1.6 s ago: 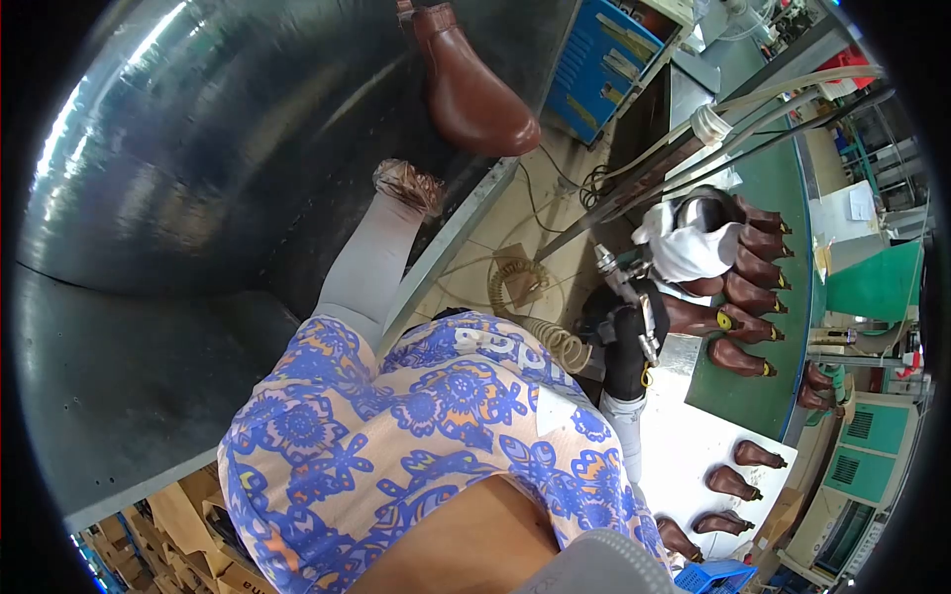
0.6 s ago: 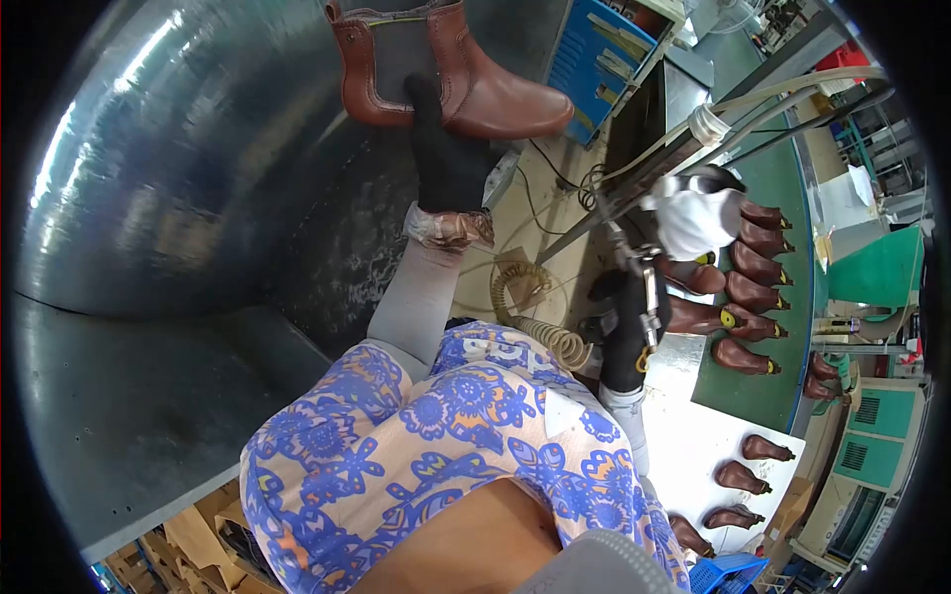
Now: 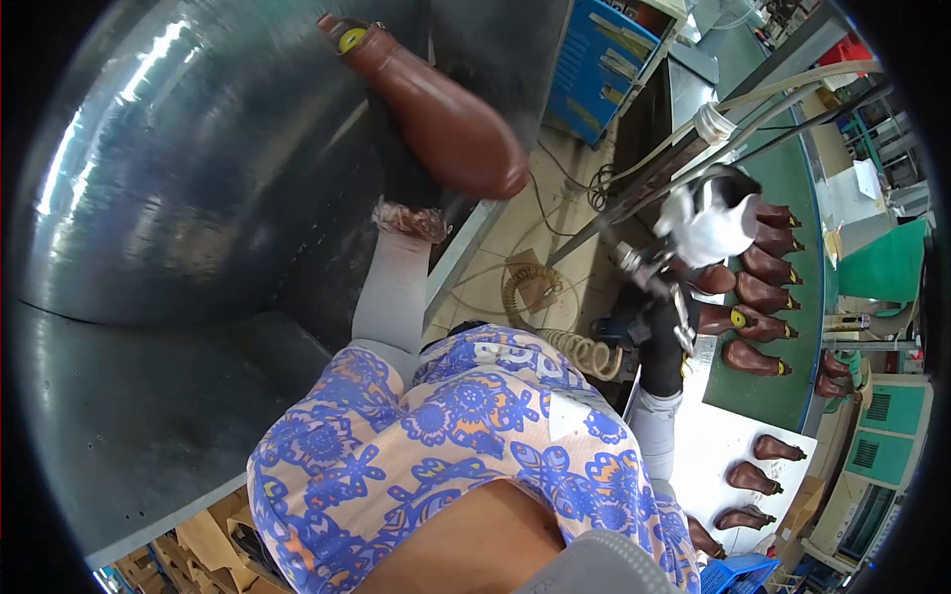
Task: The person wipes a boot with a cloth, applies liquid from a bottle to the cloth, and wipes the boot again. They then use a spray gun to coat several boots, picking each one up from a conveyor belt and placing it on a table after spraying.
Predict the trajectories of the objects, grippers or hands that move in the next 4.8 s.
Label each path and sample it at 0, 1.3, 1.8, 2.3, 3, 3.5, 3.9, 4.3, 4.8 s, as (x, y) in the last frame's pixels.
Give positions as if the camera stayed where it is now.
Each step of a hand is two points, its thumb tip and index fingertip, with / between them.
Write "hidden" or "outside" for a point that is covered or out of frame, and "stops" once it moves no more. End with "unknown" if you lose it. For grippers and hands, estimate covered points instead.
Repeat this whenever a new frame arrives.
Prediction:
spray gun with cloth-wrapped cup: (663, 276) (610, 290) (601, 303) (639, 290) (656, 363) (702, 482) (681, 529) (699, 500) (686, 479)
brown leather ankle boot: (438, 116) (403, 98) (402, 98) (424, 90) (568, 106) (692, 307) (687, 439) (696, 448) (694, 439)
brown leather ankle boot: (753, 358) (753, 358) (753, 358) (753, 358) (753, 358) (753, 358) (753, 358) (753, 358) (738, 299)
left hand: (372, 94)/(413, 66) (344, 70)/(368, 44) (344, 68)/(357, 39) (364, 59)/(380, 33) (515, 62)/(534, 53) (684, 253)/(695, 277) (706, 429)/(691, 448) (713, 448)/(692, 451) (662, 316)/(655, 301)
right hand: (644, 301)/(636, 295) (600, 324)/(613, 301) (590, 343)/(608, 319) (621, 331)/(628, 312) (635, 393)/(656, 374) (688, 487)/(694, 474) (686, 521)/(676, 513) (696, 492)/(695, 489) (681, 472)/(681, 472)

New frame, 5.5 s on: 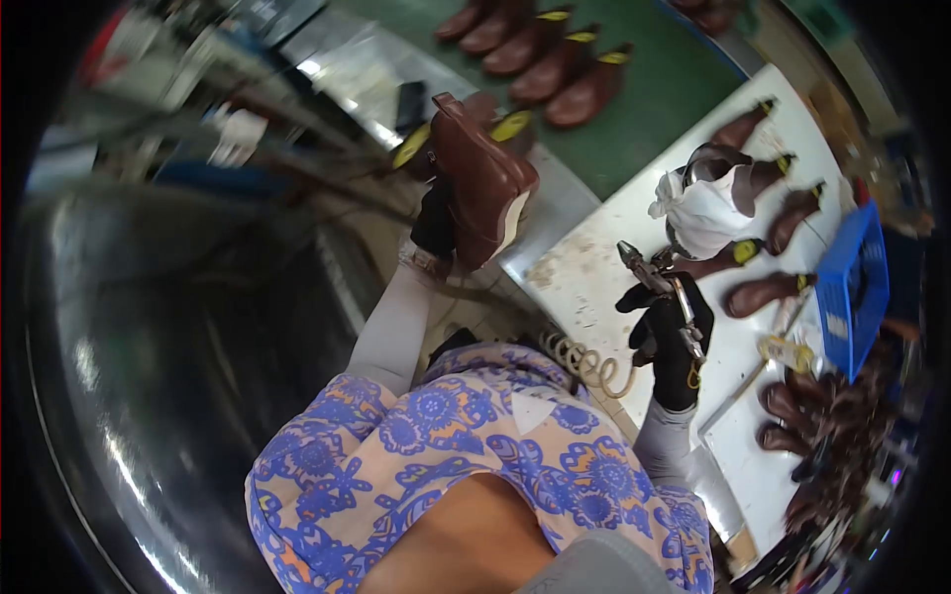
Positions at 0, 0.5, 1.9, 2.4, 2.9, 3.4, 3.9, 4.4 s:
spray gun with cloth-wrapped cup: (666, 275) (370, 378) (350, 507) (344, 500) (363, 503) (294, 424) (343, 399) (382, 451)
brown leather ankle boot: (481, 178) (277, 317) (273, 441) (272, 428) (268, 443) (271, 580) (321, 545) (245, 433)
left hand: (447, 167)/(473, 159) (267, 312)/(266, 293) (263, 435)/(256, 410) (266, 423)/(256, 399) (273, 425)/(264, 405) (289, 549)/(324, 525) (305, 501)/(318, 492) (234, 446)/(220, 426)
right hand: (658, 298)/(646, 283) (384, 409)/(383, 393) (367, 531)/(371, 509) (371, 520)/(361, 510) (385, 522)/(379, 511) (316, 453)/(296, 421) (358, 421)/(338, 403) (401, 461)/(389, 458)

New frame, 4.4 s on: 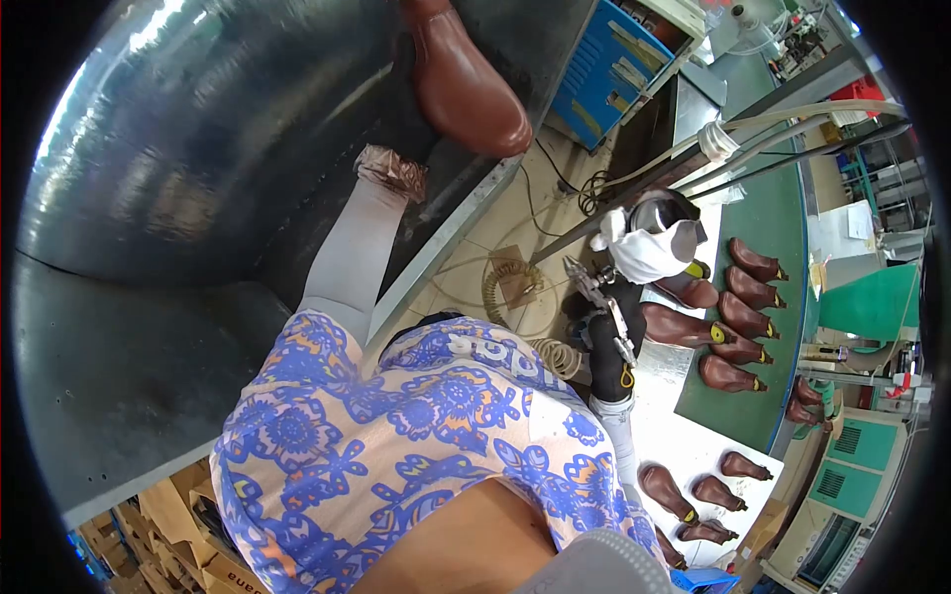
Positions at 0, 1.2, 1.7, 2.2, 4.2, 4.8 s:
spray gun with cloth-wrapped cup: (609, 290) (597, 282) (623, 302) (641, 306) (689, 369) (617, 567)
brown leather ankle boot: (464, 82) (454, 64) (452, 109) (466, 134) (660, 171) (614, 503)
left hand: (414, 60)/(436, 45) (409, 62)/(449, 33) (391, 66)/(440, 44) (477, 99)/(526, 95) (671, 160)/(657, 123) (641, 491)/(625, 504)
right hand: (597, 314)/(591, 298) (589, 300)/(590, 293) (618, 320)/(619, 303) (661, 307)/(652, 271) (676, 395)/(689, 379) (617, 559)/(614, 554)

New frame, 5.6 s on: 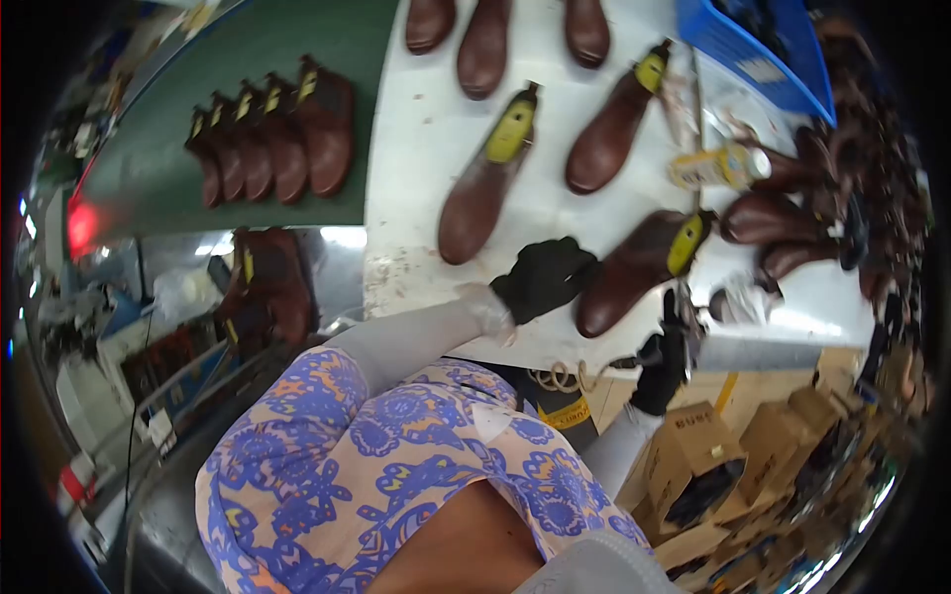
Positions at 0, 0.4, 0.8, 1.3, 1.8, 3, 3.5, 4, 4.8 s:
spray gun with cloth-wrapped cup: (691, 319) (675, 342) (523, 339) (260, 499) (291, 558) (284, 556) (247, 538) (262, 517) (290, 560)
brown leather ankle boot: (327, 131) (335, 117) (309, 146) (254, 432) (293, 506) (295, 505) (277, 519) (299, 540) (278, 577)
left hand: (586, 264)/(585, 257) (358, 192)/(349, 186) (286, 157)/(278, 142) (249, 476)/(236, 449) (300, 534)/(286, 522) (305, 533)/(289, 518) (279, 571)/(260, 545) (288, 582)/(268, 556) outside
right hand: (673, 327)/(681, 298) (648, 352)/(643, 338) (504, 367)/(503, 327) (274, 521)/(276, 494) (305, 565)/(301, 559) (294, 563)/(289, 555) (269, 547)/(257, 535) (286, 527)/(279, 516) (303, 565)/(305, 560)

